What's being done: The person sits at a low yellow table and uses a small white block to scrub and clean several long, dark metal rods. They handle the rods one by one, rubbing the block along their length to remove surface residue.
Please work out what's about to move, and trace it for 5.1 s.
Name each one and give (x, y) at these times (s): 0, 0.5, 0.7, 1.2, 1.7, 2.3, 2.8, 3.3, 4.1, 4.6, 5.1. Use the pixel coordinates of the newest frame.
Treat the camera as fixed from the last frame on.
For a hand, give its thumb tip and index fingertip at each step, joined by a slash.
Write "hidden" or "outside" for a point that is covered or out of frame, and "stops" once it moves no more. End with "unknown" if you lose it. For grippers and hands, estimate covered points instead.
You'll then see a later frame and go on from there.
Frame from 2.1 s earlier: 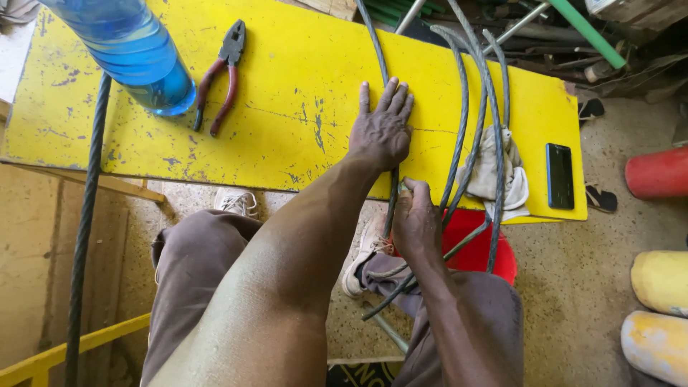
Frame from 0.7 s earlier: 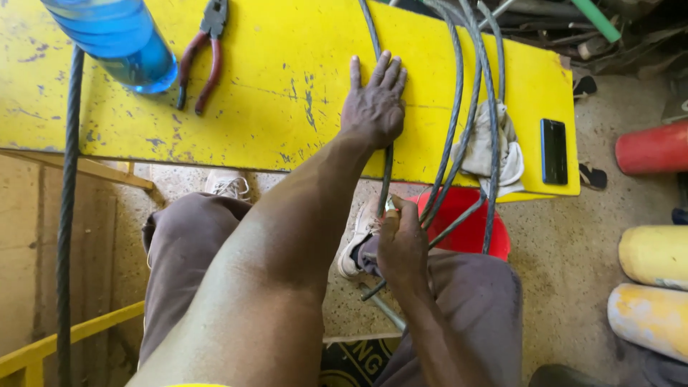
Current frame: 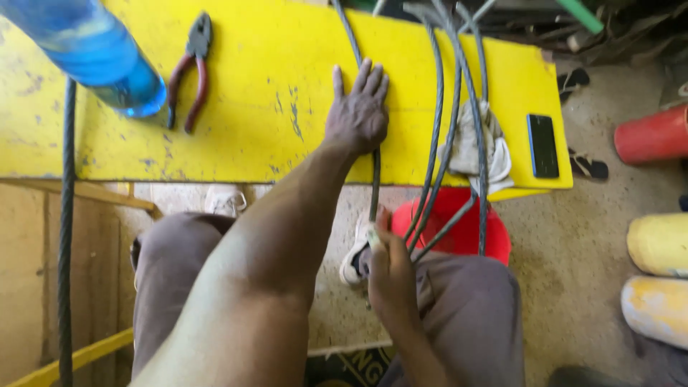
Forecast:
small white block: (373, 231) (438, 176) (443, 174) (416, 180) (385, 176) (471, 163) (513, 175) (414, 185) (361, 305) (387, 178) (405, 89)
curved dark twisted metal rod: (372, 108) (337, 96) (328, 78) outside (72, 166) (82, 125) stops
curved dark twisted metal rod: (432, 161) (432, 161) (432, 161) (432, 161) (432, 161) (432, 161) (425, 166) (316, 182) (288, 191) (336, 246) (333, 240)
left hand: (387, 100)/(387, 72) (349, 95)/(333, 76) (341, 93)/(336, 71) outside (86, 269)/(64, 237) (280, 192)/(280, 173) (441, 146)/(422, 143) (302, 119)/(318, 125) (291, 140)/(290, 131) (334, 198)/(348, 216) (339, 185)/(349, 198)
right hand: (380, 248)/(376, 230) (443, 186)/(442, 173) (444, 183)/(439, 169) (422, 186)/(414, 178) (390, 184)/(385, 172) (476, 174)/(463, 159) (515, 182)/(509, 169) (430, 189)/(411, 182) (360, 291)/(356, 297) unknown

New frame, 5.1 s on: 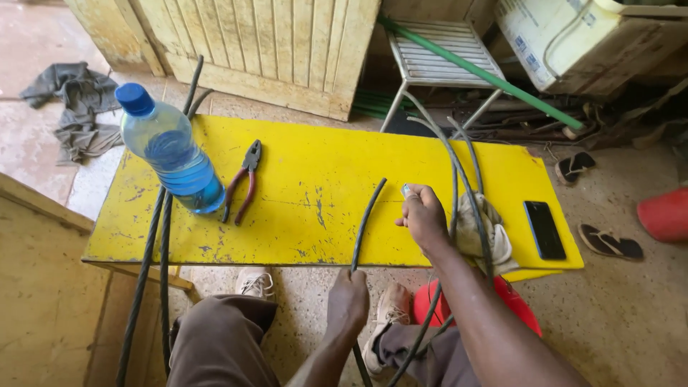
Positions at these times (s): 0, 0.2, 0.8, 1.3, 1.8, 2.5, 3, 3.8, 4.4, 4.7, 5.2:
small white block: (407, 190) (395, 181) (389, 178) (389, 178) (388, 180) (386, 178) (382, 178) (383, 180) (380, 185) (380, 190) (379, 201)
curved dark twisted metal rod: (351, 322) (355, 318) (368, 315) (371, 319) (370, 321) (374, 323) (378, 323) (382, 325) (382, 326) stops
left hand: (356, 271)/(365, 282) (354, 259)/(361, 286) (360, 260)/(371, 285) (362, 262)/(372, 286) (359, 260)/(374, 286) (359, 259)/(382, 280) (361, 261)/(375, 286) (361, 262)/(387, 283) (361, 263)/(387, 282) (361, 263)/(388, 282) (363, 264)/(385, 288)
right hand: (411, 194)/(404, 188) (398, 184)/(394, 177) (394, 181)/(392, 176) (395, 179)/(394, 175) (392, 179)/(392, 176) (389, 178)/(389, 175) (384, 179)/(385, 174) (383, 182)/(386, 177) (380, 188)/(382, 182) (381, 193)/(382, 187) (381, 205)/(382, 199)

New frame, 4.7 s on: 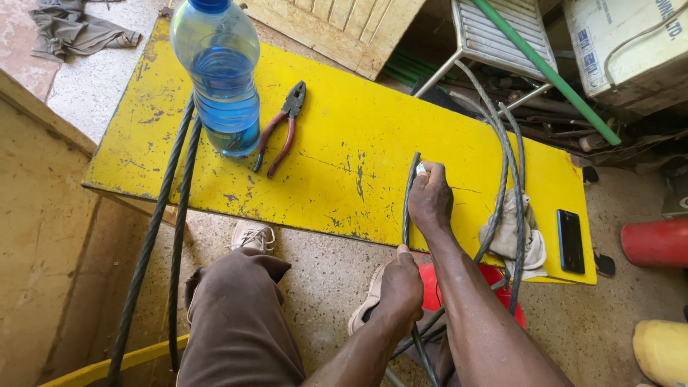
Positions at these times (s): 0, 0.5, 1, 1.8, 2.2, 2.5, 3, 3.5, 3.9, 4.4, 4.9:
small white block: (421, 169) (419, 180) (416, 198) (414, 215) (414, 219) (414, 223) (413, 229) (413, 231) (428, 206) (428, 181) (424, 188)
curved dark twisted metal rod: (411, 317) (411, 319) (408, 322) (408, 325) (407, 325) (407, 328) (405, 325) (396, 325) (404, 299) (412, 260) (410, 256)
left hand: (396, 245)/(420, 269) (398, 246)/(417, 275) (405, 248)/(421, 277) (397, 250)/(419, 274) (396, 248)/(417, 274) (396, 248)/(416, 274) (397, 248)/(416, 275) (392, 271)/(400, 277) (402, 278)/(415, 296) (413, 248)/(424, 268) (410, 247)/(424, 268)
right hand: (424, 172)/(423, 166) (422, 185)/(421, 178) (419, 207)/(416, 196) (418, 225)/(416, 212) (419, 227)/(417, 214) (419, 232)/(417, 219) (417, 238)/(413, 223) (415, 237)/(415, 226) (431, 208)/(430, 201) (431, 187)/(430, 174) (427, 195)/(426, 182)

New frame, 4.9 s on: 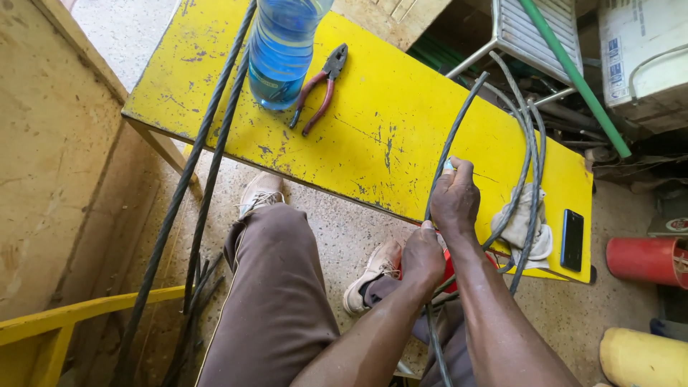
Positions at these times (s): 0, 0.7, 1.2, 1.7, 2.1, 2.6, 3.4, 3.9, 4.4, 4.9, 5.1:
small white block: (449, 167) (447, 181) (442, 200) (443, 199) (444, 200) (440, 213) (436, 224) (440, 215) (446, 166) (445, 176) (439, 182)
curved dark twisted metal rod: (426, 231) (425, 232) (425, 232) (425, 230) (425, 225) (425, 229) (423, 242) (420, 237) (431, 196) (433, 191) (431, 189)
left hand: (428, 221)/(437, 244) (426, 225)/(436, 246) (427, 225)/(436, 247) (417, 259)/(431, 275) (421, 261)/(427, 272) (423, 261)/(430, 271) (428, 264)/(430, 273) (412, 274)/(417, 284) (428, 228)/(437, 248) (431, 233)/(444, 248) (432, 231)/(446, 246)
right hand: (451, 174)/(451, 162) (447, 190)/(449, 177) (445, 206)/(443, 192) (442, 205)/(445, 196) (445, 211)/(446, 196) (443, 221)/(443, 209) (439, 232)/(436, 221) (442, 216)/(440, 209) (450, 174)/(449, 163) (447, 186)/(446, 174) (443, 189)/(441, 177)

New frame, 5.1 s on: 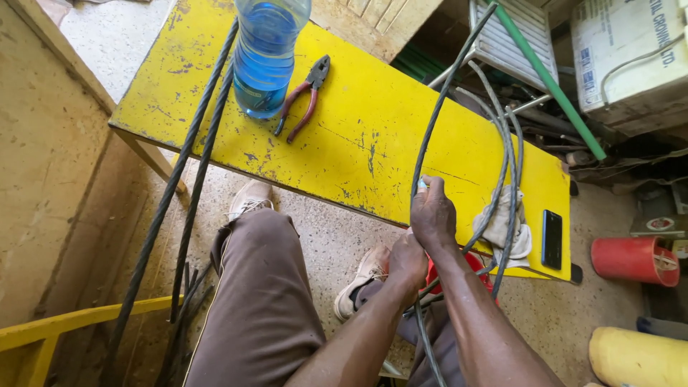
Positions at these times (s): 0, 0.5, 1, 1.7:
small white block: (423, 185) (425, 193) (418, 201) (425, 203)
right hand: (426, 192)/(424, 180) (427, 200)/(425, 187) (422, 208)/(421, 196) (427, 206)/(427, 200)

